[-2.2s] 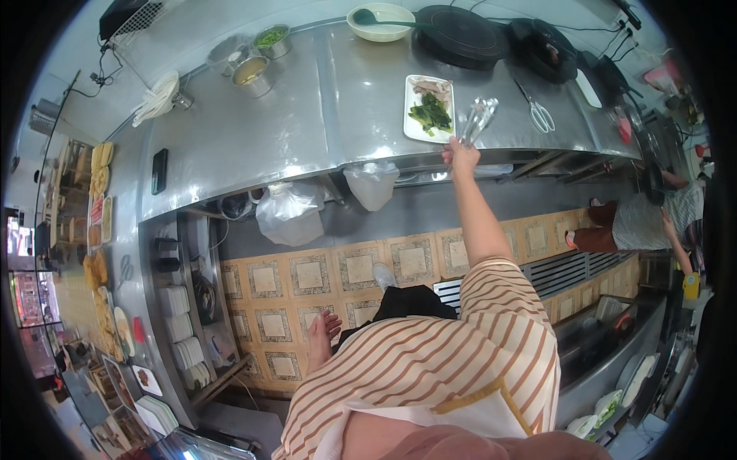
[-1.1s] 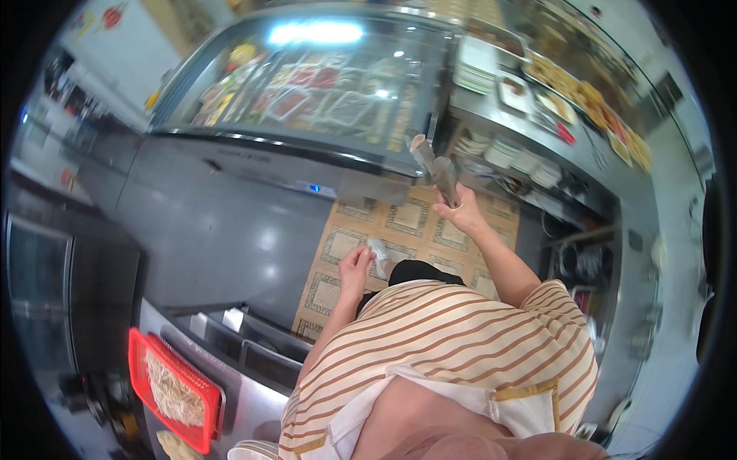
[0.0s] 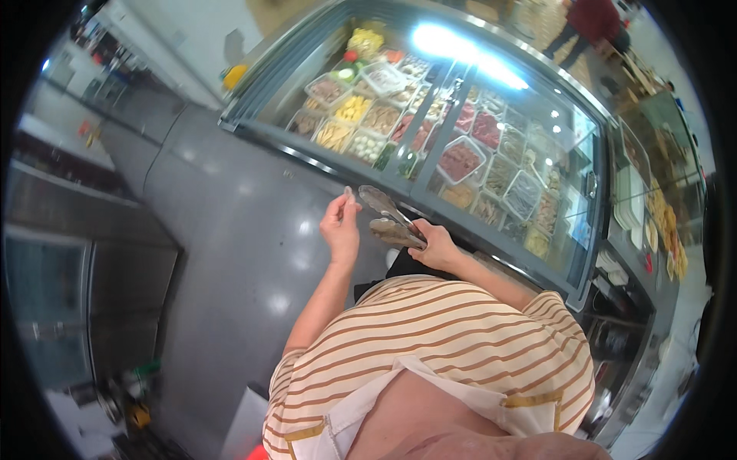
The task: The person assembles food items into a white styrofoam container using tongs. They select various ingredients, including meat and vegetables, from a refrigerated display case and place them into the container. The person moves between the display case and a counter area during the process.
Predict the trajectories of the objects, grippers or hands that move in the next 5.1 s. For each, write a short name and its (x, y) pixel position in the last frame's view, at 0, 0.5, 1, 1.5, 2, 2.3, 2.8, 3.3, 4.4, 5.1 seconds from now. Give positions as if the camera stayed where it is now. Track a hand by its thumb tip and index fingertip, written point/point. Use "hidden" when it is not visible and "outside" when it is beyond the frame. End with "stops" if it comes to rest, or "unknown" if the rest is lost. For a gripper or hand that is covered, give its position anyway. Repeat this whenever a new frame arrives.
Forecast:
metal tongs: (389, 219) (368, 147) (423, 190) (422, 200) (408, 171) (436, 188) (451, 212) (442, 208) (418, 251) (469, 315)
small slice of meat: (348, 192) (308, 133) hidden hidden hidden hidden hidden hidden hidden hidden
sliding glass lid: (484, 140) (484, 140) (484, 140) (484, 140) (471, 146) (472, 149) (404, 122) (364, 113) (395, 103) (395, 103)
left hand: (350, 203)/(348, 198) (311, 136)/(311, 136) (327, 103)/(328, 104) (349, 106)/(348, 107) (425, 116)/(429, 124) (427, 123)/(429, 127) (359, 103)/(361, 105) (324, 85)/(327, 75) (396, 134)/(394, 130) (449, 196)/(455, 195)
right hand: (410, 251)/(410, 231) (376, 177)/(384, 164) (391, 197)/(405, 194) (389, 203)/(402, 203) (381, 173)/(391, 185) (409, 181)/(415, 191) (426, 199)/(430, 208) (418, 197)/(423, 205) (387, 249)/(393, 263) (444, 312)/(439, 321)

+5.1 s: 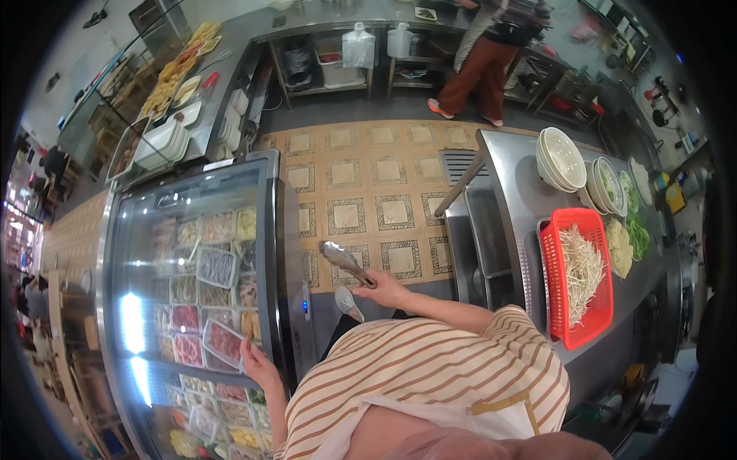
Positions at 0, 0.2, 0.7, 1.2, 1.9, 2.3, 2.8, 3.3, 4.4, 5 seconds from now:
metal tongs: (347, 263) (344, 225) (359, 161) (298, 129) (296, 87) (315, 72) (329, 55) (414, 47) (310, 71) (260, 127)
white rectangular tray with brown meat: (185, 115) (185, 115) (185, 115) (185, 115) (185, 115) (186, 111) (260, 15) (393, 4) hidden hidden
left hand: (254, 343)/(251, 336) (244, 284)/(237, 275) (281, 178)/(277, 172) (239, 199)/(233, 194) (182, 155)/(193, 158) (184, 171)/(187, 171) (236, 77)/(236, 77) (383, 24)/(384, 24) (332, 113)/(341, 113) (296, 165)/(288, 168)
right hand: (357, 291)/(368, 287) (353, 253)/(363, 245) (354, 190)/(357, 184) (309, 136)/(315, 142) (304, 93)/(310, 102) (319, 76)/(324, 84) (331, 59)/(334, 67) (409, 50)/(411, 58) (331, 67)/(333, 70) (276, 120)/(280, 120)

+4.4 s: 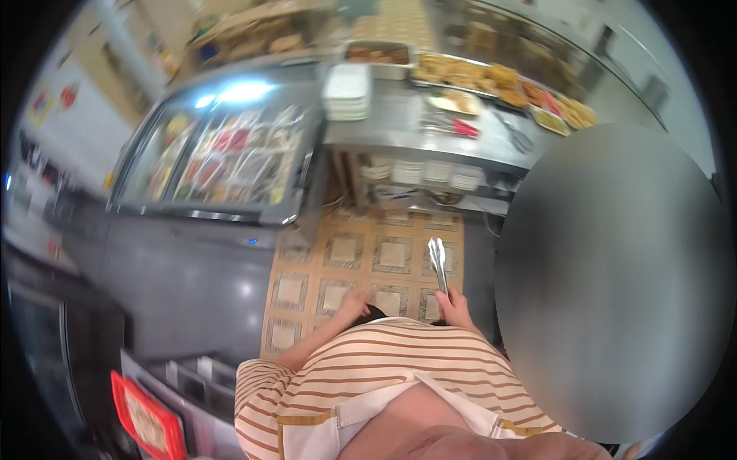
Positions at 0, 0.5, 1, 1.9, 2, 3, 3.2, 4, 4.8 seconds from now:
metal tongs: (439, 266) (312, 200) (300, 169) (276, 194) (284, 197) (269, 206) (265, 215) (265, 214) (270, 204)
sliding glass lid: (244, 149) (244, 149) (225, 144) (212, 154) stops
left hand: (367, 295)/(368, 306) (250, 243)/(251, 236) (286, 145)/(279, 134) (243, 146)/(239, 134) (236, 147)/(232, 136) stops
right hand: (439, 299)/(441, 302) (316, 220)/(320, 225) (298, 184)/(297, 190) (271, 200)/(272, 211) (275, 208)/(281, 218) (271, 210)/(280, 210) (263, 211)/(275, 210) (268, 219)/(273, 219) (268, 215)/(269, 212)

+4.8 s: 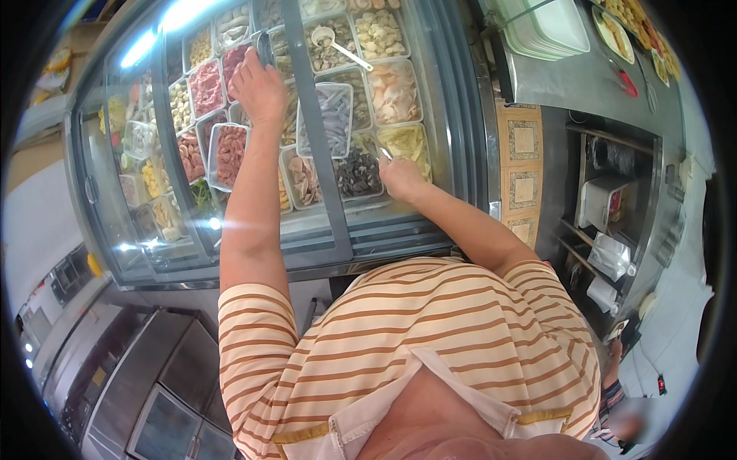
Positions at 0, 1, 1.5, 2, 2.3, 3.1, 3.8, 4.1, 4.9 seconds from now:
metal tongs: (386, 153) (407, 167) (373, 152) (406, 154) (404, 146) (411, 178) hidden hidden hidden
sliding glass lid: (236, 127) (240, 128) (237, 127) (238, 128) (237, 127) (221, 105) (311, 73) (341, 75) hidden
left hand: (269, 66)/(252, 49) (270, 66)/(252, 49) (270, 67)/(253, 51) (270, 65)/(252, 48) (268, 66)/(252, 50) (293, 62)/(263, 51) (376, 27)/(338, 18) (417, 20)/(377, 8) (557, 161)/(557, 151)
right hand: (392, 174)/(389, 167) (422, 187)/(420, 174) (391, 172)/(387, 162) (414, 186)/(414, 161) (407, 170)/(411, 152) (476, 206)/(479, 193) (477, 207)/(479, 188) (466, 205)/(467, 179) (528, 229)/(521, 229)

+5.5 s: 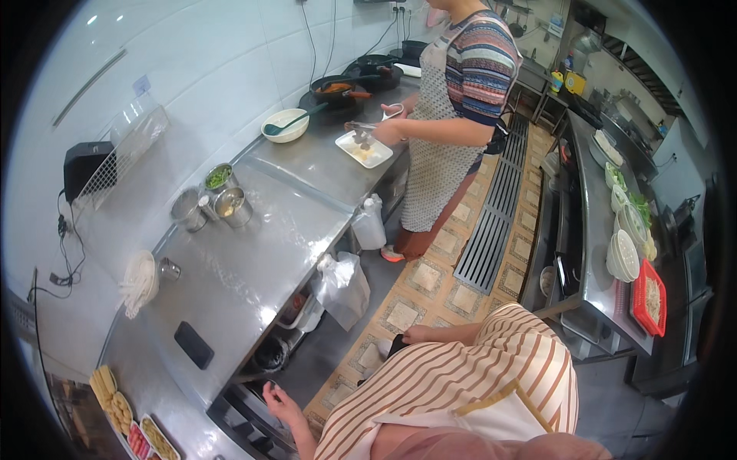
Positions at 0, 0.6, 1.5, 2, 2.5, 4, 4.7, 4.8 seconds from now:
black smartphone: (193, 345) (193, 345) (196, 324) (196, 328) (190, 330) stops
left hand: (277, 389)/(270, 384) (236, 354)/(201, 369) (218, 334)/(186, 326) (212, 325)/(185, 315) (200, 329)/(177, 320) (285, 310)/(291, 307) (293, 300)/(312, 303) (291, 302)/(319, 306)
right hand: (402, 341)/(408, 341) (350, 298)/(354, 298) (260, 307)/(259, 306) (260, 308)/(256, 305) (257, 309)/(254, 306) (246, 328)/(235, 320) stops

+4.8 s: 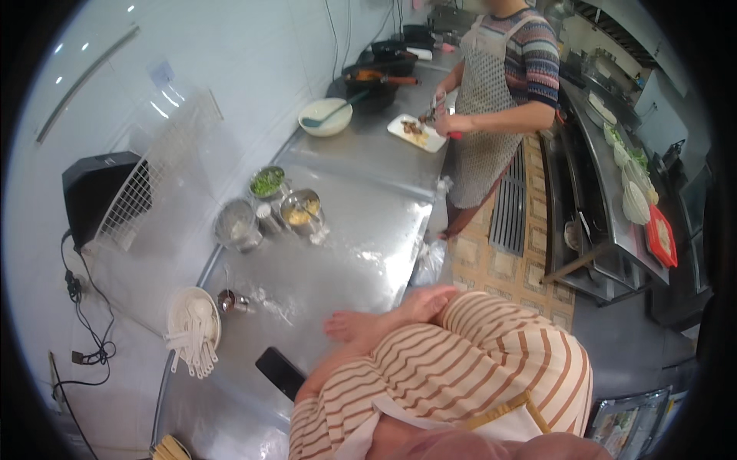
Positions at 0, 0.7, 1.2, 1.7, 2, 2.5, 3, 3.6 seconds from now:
left hand: (443, 296)/(455, 292) (407, 297)/(406, 310) stops

